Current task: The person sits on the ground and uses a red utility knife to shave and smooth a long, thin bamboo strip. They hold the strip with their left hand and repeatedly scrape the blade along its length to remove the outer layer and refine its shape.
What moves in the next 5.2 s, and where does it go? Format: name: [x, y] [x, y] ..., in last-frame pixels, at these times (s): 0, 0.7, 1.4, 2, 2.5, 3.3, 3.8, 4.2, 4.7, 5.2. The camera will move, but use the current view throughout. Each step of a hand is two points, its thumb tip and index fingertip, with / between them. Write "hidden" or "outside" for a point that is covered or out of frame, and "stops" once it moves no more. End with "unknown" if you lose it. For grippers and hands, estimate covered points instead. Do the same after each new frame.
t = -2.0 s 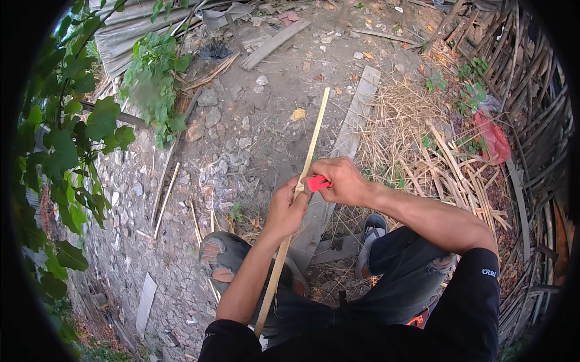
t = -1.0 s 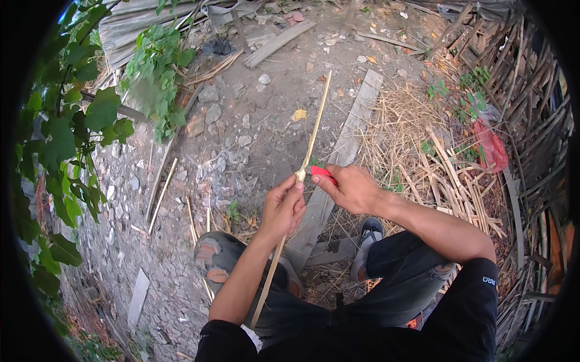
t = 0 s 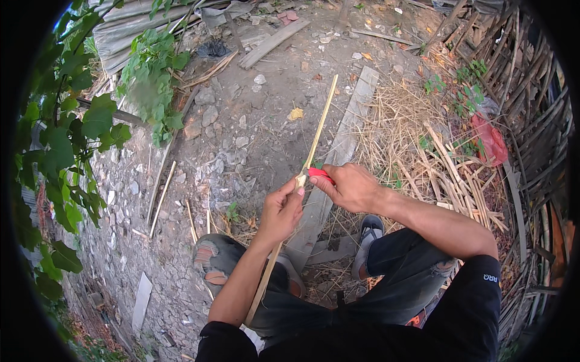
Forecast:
long thin bamboo strip: [301, 181] [305, 187] [307, 188] [316, 194] [317, 199] [305, 185] [307, 189] [303, 186] [310, 193] [312, 193]
red utility knife: [321, 175] [351, 152] [343, 160] [338, 168] [341, 166] [329, 182] [326, 183] [323, 179] [336, 159] [332, 169]
left hand: [302, 191]/[308, 179] [301, 197]/[314, 185] [313, 199]/[306, 176] [314, 204]/[324, 193] [307, 203]/[329, 195] [304, 197]/[313, 184] [310, 202]/[309, 181] [301, 196]/[311, 186] [312, 204]/[304, 181] [315, 205]/[309, 183]
right hand: [315, 181]/[329, 180] [341, 154]/[354, 162] [325, 172]/[331, 173] [325, 186]/[329, 178] [322, 182]/[327, 177] [319, 186]/[337, 193] [318, 188]/[339, 197] [315, 187]/[336, 181] [315, 174]/[324, 179] [321, 179]/[332, 181]

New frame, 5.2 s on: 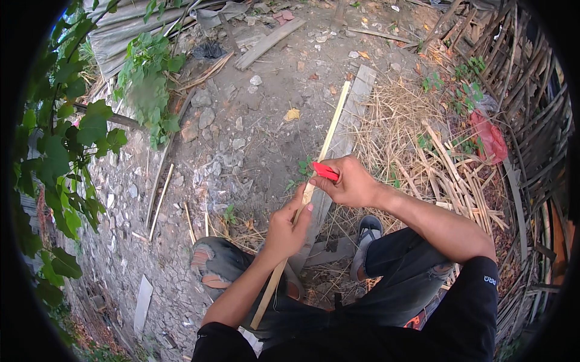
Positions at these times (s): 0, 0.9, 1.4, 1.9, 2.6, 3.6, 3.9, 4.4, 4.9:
long thin bamboo strip: [306, 196] [293, 188] [296, 191] [298, 205] [310, 191] [233, 160] [264, 179] [323, 180] [307, 167]
red utility knife: [326, 172] [328, 172] [318, 184] [357, 138] [346, 151] [334, 169] [319, 180] [359, 131] [314, 191]
left hand: [310, 208]/[304, 186] [290, 197]/[304, 191] [294, 199]/[303, 195] [297, 217]/[308, 198] [312, 212]/[306, 184] [249, 170]/[250, 158] [278, 178]/[280, 168] [299, 202]/[317, 200] [290, 191]/[305, 185]
right hand: [315, 182]/[326, 184] [319, 181]/[331, 175] [313, 189]/[329, 192] [347, 146]/[360, 149] [323, 165]/[330, 175] [310, 196]/[318, 179] [315, 194]/[316, 179] [365, 136]/[359, 124] [311, 199]/[327, 199]

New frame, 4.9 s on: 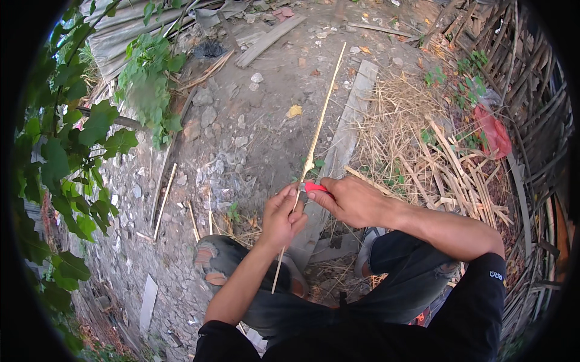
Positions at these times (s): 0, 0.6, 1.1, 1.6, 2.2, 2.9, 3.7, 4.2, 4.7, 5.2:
long thin bamboo strip: [309, 164] [309, 168] [305, 169] [305, 174] [274, 161] [333, 188] [296, 199] stops
red utility knife: [316, 188] [313, 186] [312, 184] [315, 185] [320, 181] [352, 154] [314, 200] stops
left hand: [292, 189]/[307, 182] [292, 193]/[304, 190] [306, 194]/[309, 198] [296, 194]/[304, 194] [296, 190]/[299, 179] [329, 212]/[329, 192] [307, 206]/[306, 174] [313, 206]/[305, 177] [314, 202]/[307, 179] [314, 203]/[309, 185]
right hand: [314, 196]/[329, 196] [309, 195]/[323, 192] [312, 192]/[323, 184] [312, 196]/[329, 189] [305, 211]/[299, 183] [361, 153]/[345, 150] [322, 210]/[330, 202] [319, 207]/[328, 198] stops

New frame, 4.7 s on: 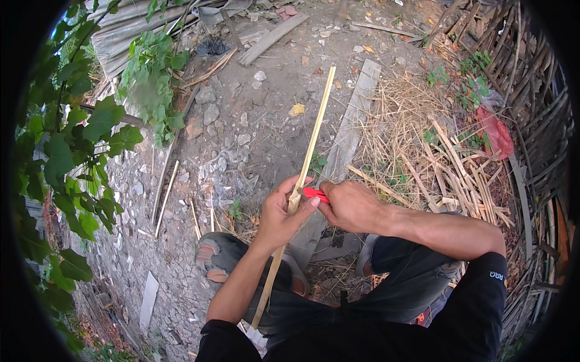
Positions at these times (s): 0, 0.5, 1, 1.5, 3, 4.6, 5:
red utility knife: [316, 195] [315, 195] [314, 192] [312, 182] [317, 189] hidden hidden
left hand: [317, 200]/[310, 177] [317, 201]/[311, 183] [319, 199]/[313, 185] [310, 192]/[301, 174] [297, 192]/[305, 171] [304, 192]/[307, 173] [302, 192]/[304, 173]
right hand: [321, 204]/[332, 198] [322, 204]/[330, 200] [329, 202]/[333, 201] [320, 186]/[325, 177] [311, 196]/[325, 196] unknown

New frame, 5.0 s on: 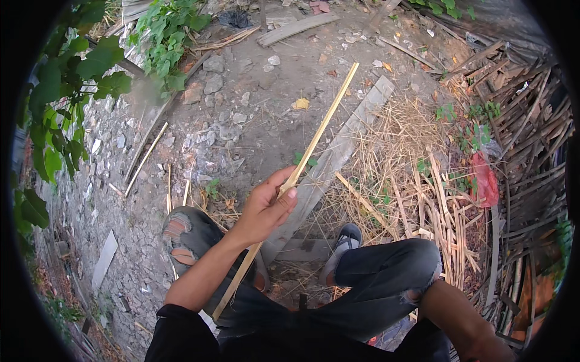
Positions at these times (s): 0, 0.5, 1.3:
red utility knife: hidden [506, 311] [323, 194]
left hand: [294, 189]/[299, 169] [290, 186]/[298, 166] [298, 202]/[305, 172]

